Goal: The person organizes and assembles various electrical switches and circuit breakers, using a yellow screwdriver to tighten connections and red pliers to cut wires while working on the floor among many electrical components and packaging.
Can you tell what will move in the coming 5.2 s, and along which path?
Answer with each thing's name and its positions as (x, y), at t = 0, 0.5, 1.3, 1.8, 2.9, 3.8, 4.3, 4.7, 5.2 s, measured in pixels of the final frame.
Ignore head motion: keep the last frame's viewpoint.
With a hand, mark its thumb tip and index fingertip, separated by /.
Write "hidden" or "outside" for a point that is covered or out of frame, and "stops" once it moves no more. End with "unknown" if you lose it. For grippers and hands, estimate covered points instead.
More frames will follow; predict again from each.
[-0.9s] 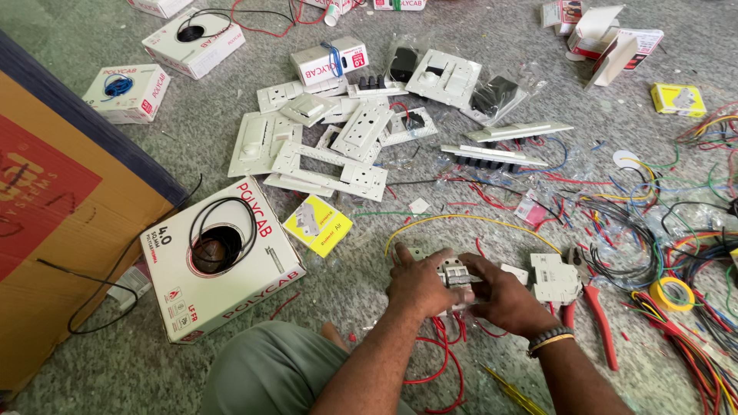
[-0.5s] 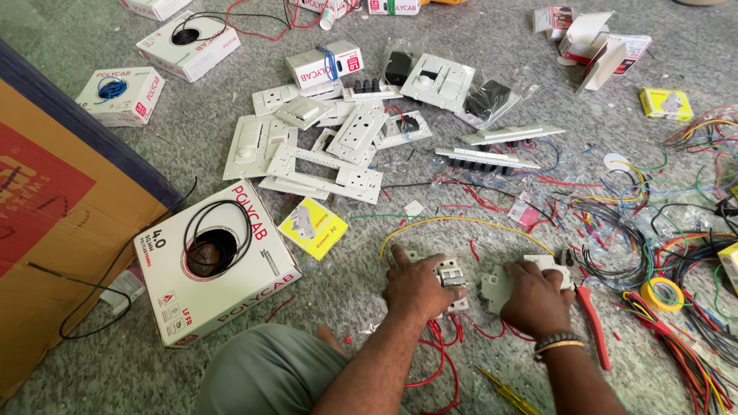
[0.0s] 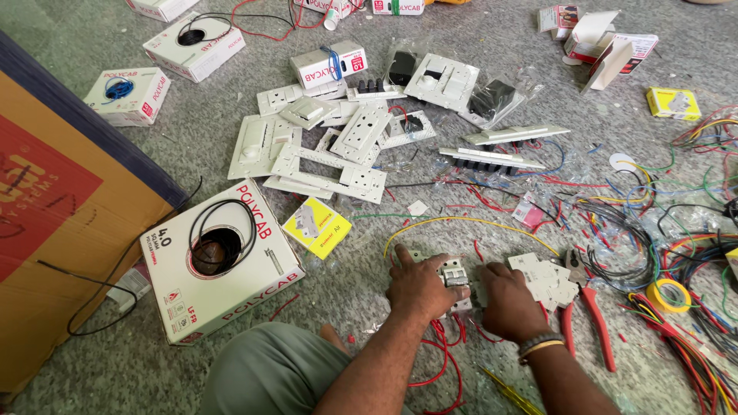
circuit breaker row with red wires: (446, 277) (447, 276) (448, 276) (452, 276) (456, 274) (450, 267) (449, 261) (424, 209) (67, 104)
white circuit breaker: (482, 288) (468, 282) hidden hidden hidden hidden hidden hidden hidden
white circuit breaker: (553, 286) (553, 286) (492, 282) (477, 277) hidden hidden hidden hidden hidden
white circuit breaker: (527, 270) (527, 270) (514, 287) (506, 297) (488, 279) (480, 292) hidden hidden hidden
left hand: (467, 296)/(446, 253) (471, 294)/(446, 257) (472, 291)/(443, 254) (482, 300)/(434, 257) (479, 306)/(430, 244) (472, 328)/(450, 252) (468, 309)/(443, 246) (413, 211)/(423, 197) (149, 172)/(162, 139)
right hand: (484, 310)/(477, 266) (474, 308)/(464, 262) (493, 302)/(500, 260) (510, 290)/(510, 254) (486, 301)/(490, 280) (480, 312)/(479, 313) (479, 292)/(474, 268) (518, 275)/(507, 255) (483, 360)/(482, 328)

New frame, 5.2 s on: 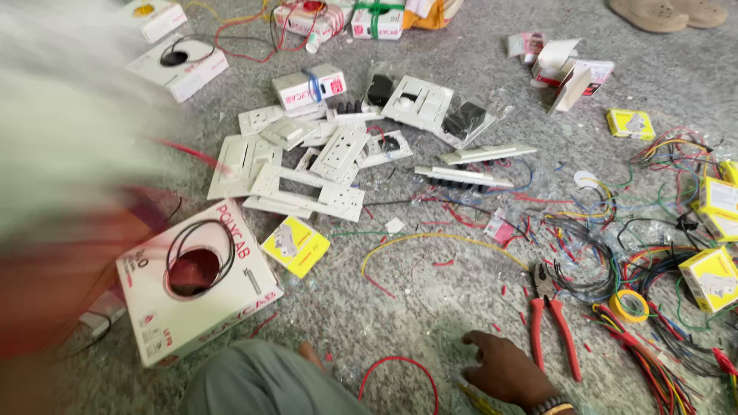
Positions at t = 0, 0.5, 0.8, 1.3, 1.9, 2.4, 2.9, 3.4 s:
red-handled pliers: (547, 305) (547, 305) (547, 305) (547, 305) (541, 295) (483, 299) stops
bundle of red, yellow and black wires: (640, 355) (640, 355) (640, 355) (640, 355) (640, 355) (651, 354) (562, 295) (508, 285)
looped red wire: (399, 359) (399, 359) (399, 359) (399, 359) (399, 359) (428, 366) (427, 376) (438, 337)
left hand: (146, 191)/(158, 159) (195, 182)/(164, 165) (218, 193)/(192, 174) (219, 207)/(195, 187) (239, 213)/(204, 183) (408, 352)/(411, 336) (401, 362)/(404, 357) (422, 317)/(423, 304)
right hand: (468, 374)/(467, 341) (475, 364)/(475, 338) (481, 365)/(478, 343) (492, 385)/(496, 378) (519, 317)/(547, 295) (614, 323)/(651, 310) (550, 289)/(559, 270) (556, 293)/(559, 288)

